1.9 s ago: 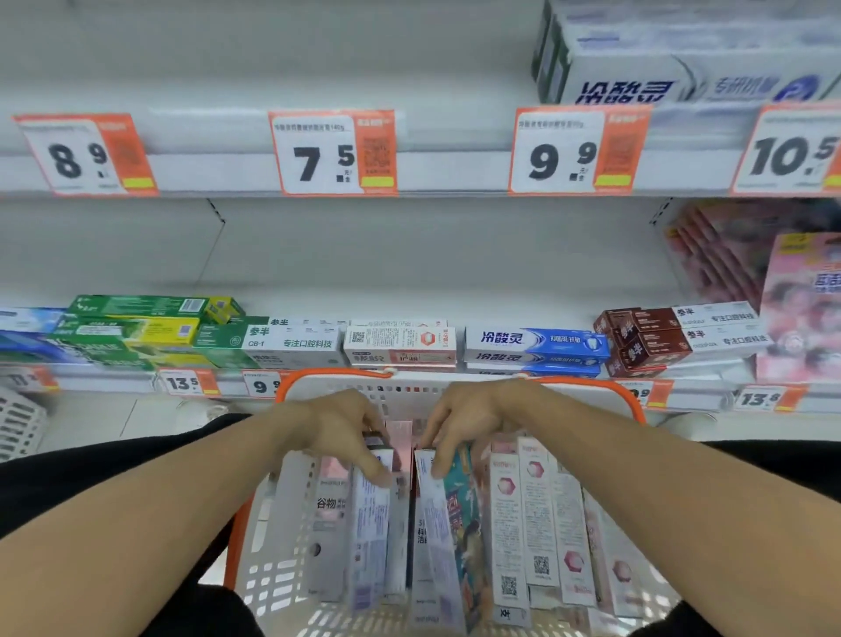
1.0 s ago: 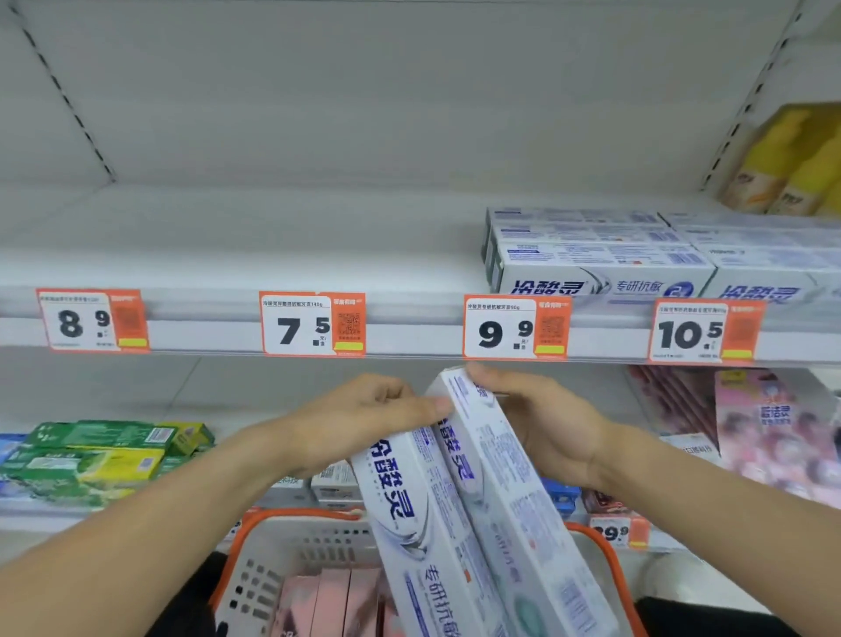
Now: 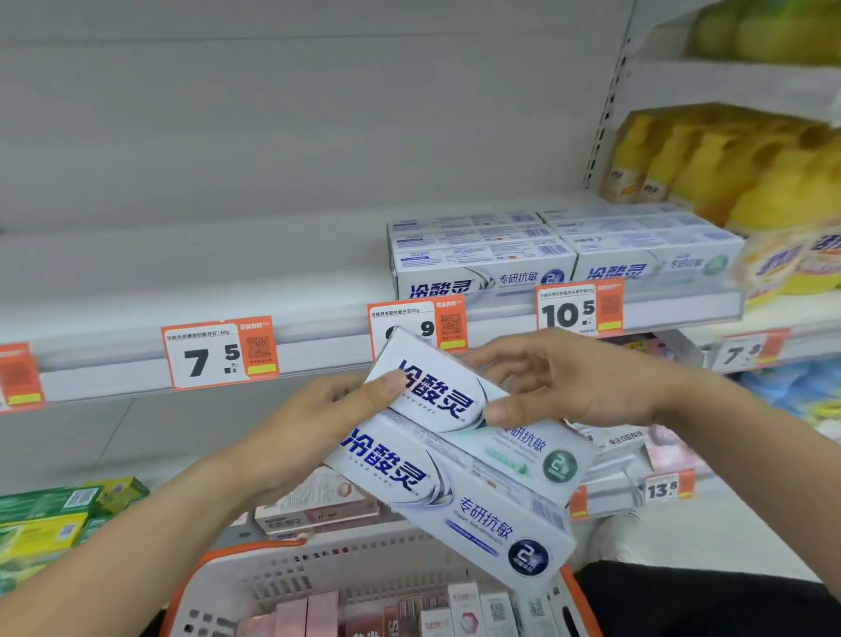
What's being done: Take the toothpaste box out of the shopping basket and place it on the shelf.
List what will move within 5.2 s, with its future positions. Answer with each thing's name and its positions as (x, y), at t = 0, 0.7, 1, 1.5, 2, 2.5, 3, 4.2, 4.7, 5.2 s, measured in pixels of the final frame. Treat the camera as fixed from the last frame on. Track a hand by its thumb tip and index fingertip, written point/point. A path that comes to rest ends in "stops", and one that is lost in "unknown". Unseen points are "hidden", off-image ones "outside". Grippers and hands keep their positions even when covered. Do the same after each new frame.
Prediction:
white toothpaste box with blue badge: (449, 499) (454, 126) (461, 189) (482, 203) (474, 208) (474, 208) (474, 208) hidden hidden hidden
white toothpaste box with green badge: (484, 418) (603, 169) (595, 196) (590, 198) (594, 201) (594, 201) (594, 201) hidden hidden hidden
left hand: (407, 380)/(425, 402) (415, 106)/(400, 130) (433, 157)/(424, 177) (479, 192)/(457, 175) (522, 210)/(490, 197) (539, 220)/(491, 199) (493, 308)/(488, 315) outside outside (369, 560)/(373, 577)
right hand: (485, 419)/(454, 375) (611, 182)/(592, 143) (604, 205)/(575, 188) (564, 206)/(562, 192) (568, 204)/(562, 195) (559, 217)/(560, 199) (519, 305)/(513, 307) outside outside (435, 579)/(418, 556)

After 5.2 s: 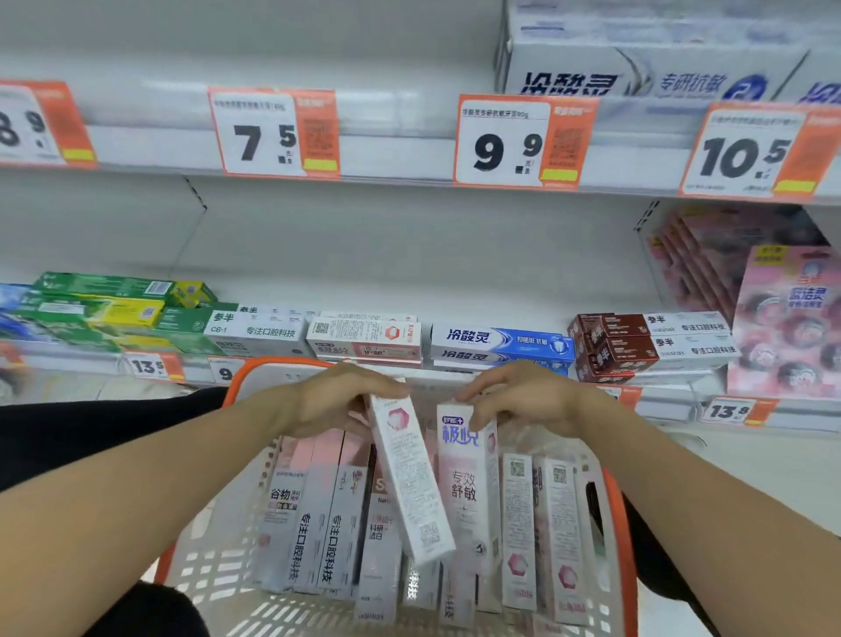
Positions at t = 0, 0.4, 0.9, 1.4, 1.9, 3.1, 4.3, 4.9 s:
white and pink toothpaste box: (410, 475) (414, 441) (381, 461) (317, 397) (156, 239) outside outside (81, 21)
white and pink toothpaste box: (467, 486) (464, 423) (470, 431) (404, 353) (184, 109) outside outside (250, 20)
left hand: (409, 396)/(409, 412) (419, 338)/(410, 357) (425, 329)/(418, 362) (334, 254)/(344, 284) outside/(145, 134) outside outside outside
right hand: (470, 428)/(456, 405) (451, 347)/(446, 331) (434, 311)/(419, 345) (381, 330)/(389, 300) (266, 113)/(232, 165) (92, 51)/outside outside outside

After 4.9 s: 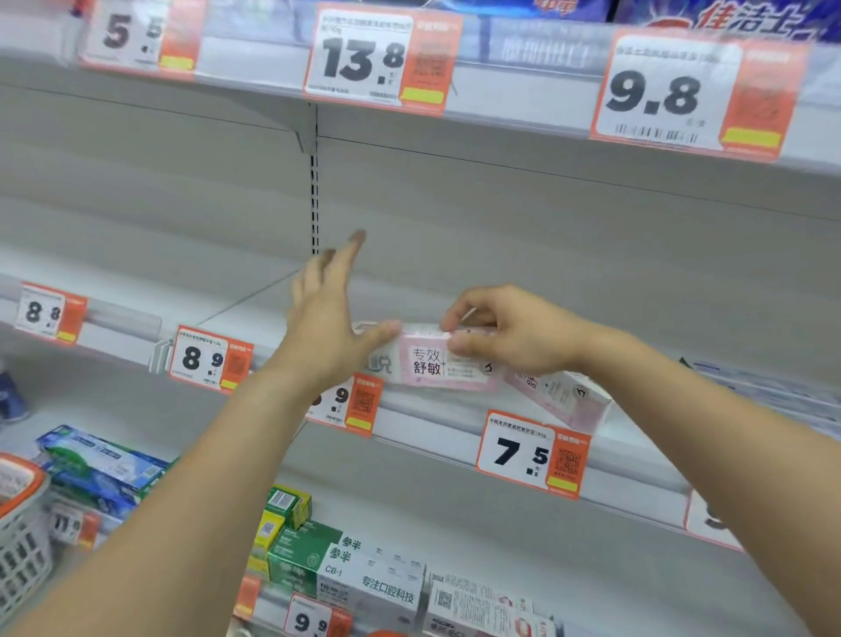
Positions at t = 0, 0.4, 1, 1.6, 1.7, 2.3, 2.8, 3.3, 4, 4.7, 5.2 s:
white and pink toothpaste box: (427, 359) (433, 376) (435, 375) (436, 376) (437, 374) (438, 376) (434, 371) (279, 305) (226, 315) (216, 317) (216, 317)
white and pink toothpaste box: (555, 391) (544, 376) (522, 376) (518, 313) (530, 312) (443, 342) (439, 339) (285, 279) (238, 292) (243, 299) (243, 299)
left hand: (398, 318)/(362, 233) (405, 363)/(416, 335) (402, 364)/(414, 339) (406, 363)/(418, 337) (406, 364)/(418, 337) (414, 371)/(365, 280) (398, 373)/(389, 314) (275, 383)/(189, 326) (272, 384)/(192, 339) outside outside
right hand: (449, 343)/(446, 329) (544, 372)/(545, 343) (547, 404)/(540, 361) (552, 318)/(572, 262) (549, 292)/(575, 245) (404, 323)/(412, 321) (467, 402)/(459, 340) (298, 320)/(321, 283) (241, 354)/(270, 300) outside outside

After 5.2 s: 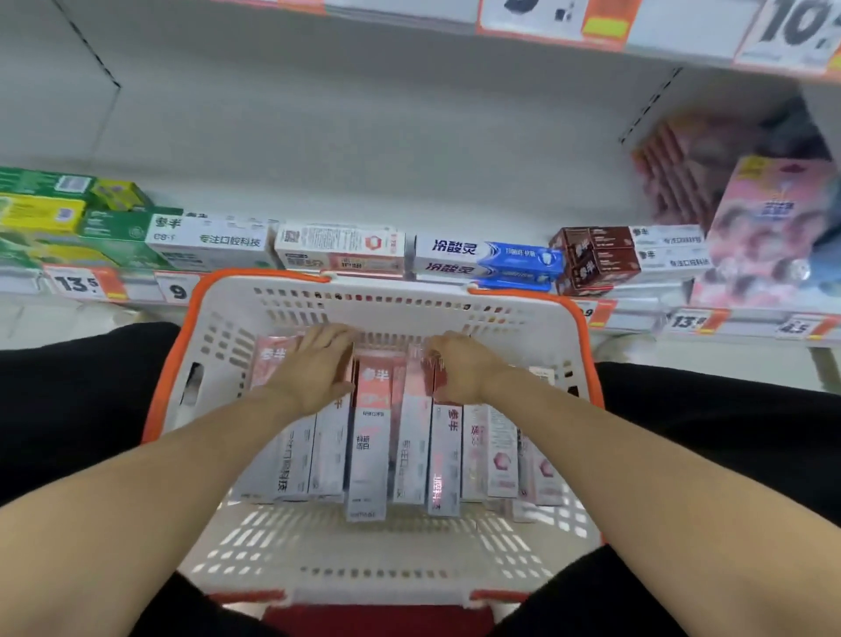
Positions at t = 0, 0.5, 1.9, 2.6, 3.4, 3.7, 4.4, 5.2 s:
rose and white SP-1 toothpaste box: (371, 440) (371, 440) (369, 451) (370, 388) (158, 163) (116, 155) (142, 64) outside
rose and white CB-1 toothpaste box: (413, 433) (409, 453) (425, 456) (439, 367) outside hidden outside outside
rose and white CB-1 toothpaste box: (331, 433) (326, 458) (329, 458) hidden hidden hidden hidden hidden
left hand: (352, 384)/(355, 332) (346, 395)/(356, 351) (390, 393)/(380, 371) (402, 277)/(400, 271) outside outside outside outside
right hand: (440, 396)/(431, 358) (413, 402)/(412, 373) (430, 403)/(433, 366) (418, 263)/(418, 250) (221, 42)/outside outside outside outside

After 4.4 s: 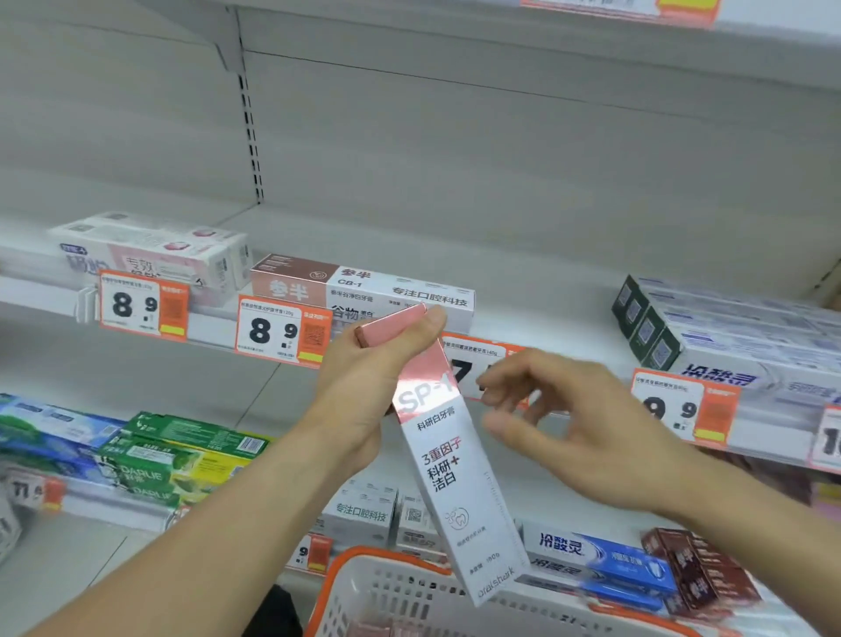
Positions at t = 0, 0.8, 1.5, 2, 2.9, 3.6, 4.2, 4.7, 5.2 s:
rose and white SP-1 toothpaste box: (444, 453) (606, 384) (568, 261) (542, 316) (546, 332) stops
rose and white CB-1 toothpaste box: (361, 294) (361, 294) (361, 294) (327, 284) (330, 285) stops
left hand: (453, 318)/(436, 319) (532, 317)/(501, 342) (461, 344)/(440, 289) (448, 318)/(410, 284) (434, 321)/(437, 290) (480, 328)/(483, 310) outside outside outside
right hand: (485, 420)/(478, 386) (684, 460)/(652, 394) (624, 304)/(625, 246) (602, 337)/(589, 291) (577, 388)/(559, 323) (583, 399)/(570, 386) outside outside outside

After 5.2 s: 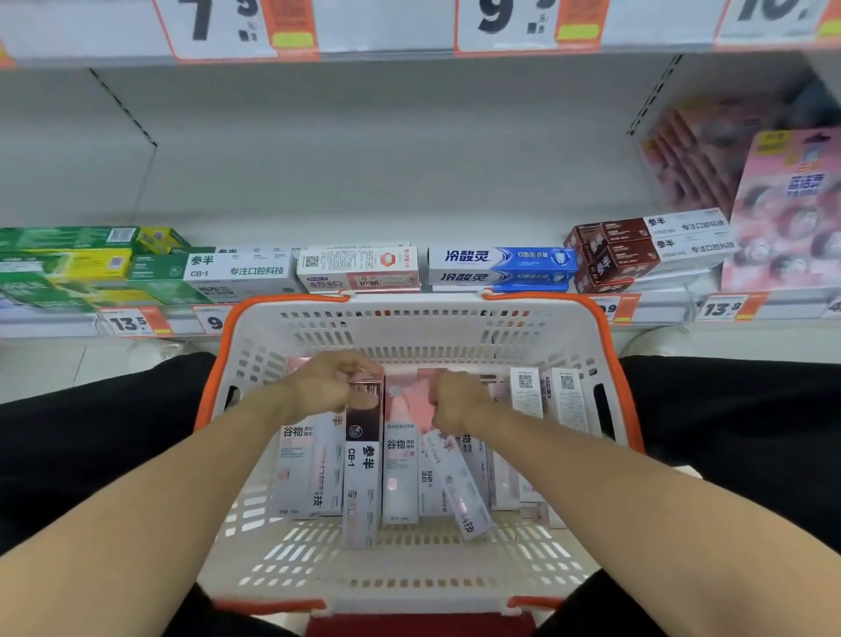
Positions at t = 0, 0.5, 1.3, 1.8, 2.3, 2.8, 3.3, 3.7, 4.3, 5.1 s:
rose and white CB-1 toothpaste box: (363, 462) (363, 455) (340, 367) (198, 145) (113, 46) (146, 54) (139, 34) (120, 10) outside outside
rose and white SP-1 toothpaste box: (447, 462) (443, 456) (409, 322) outside outside outside outside outside stops
left hand: (375, 403)/(382, 373) (371, 394)/(348, 376) (301, 222)/(310, 251) outside/(95, 42) outside outside outside outside outside outside
right hand: (443, 420)/(440, 401) (422, 469)/(437, 417) (422, 327)/(386, 308) (381, 10)/outside outside outside outside outside outside outside

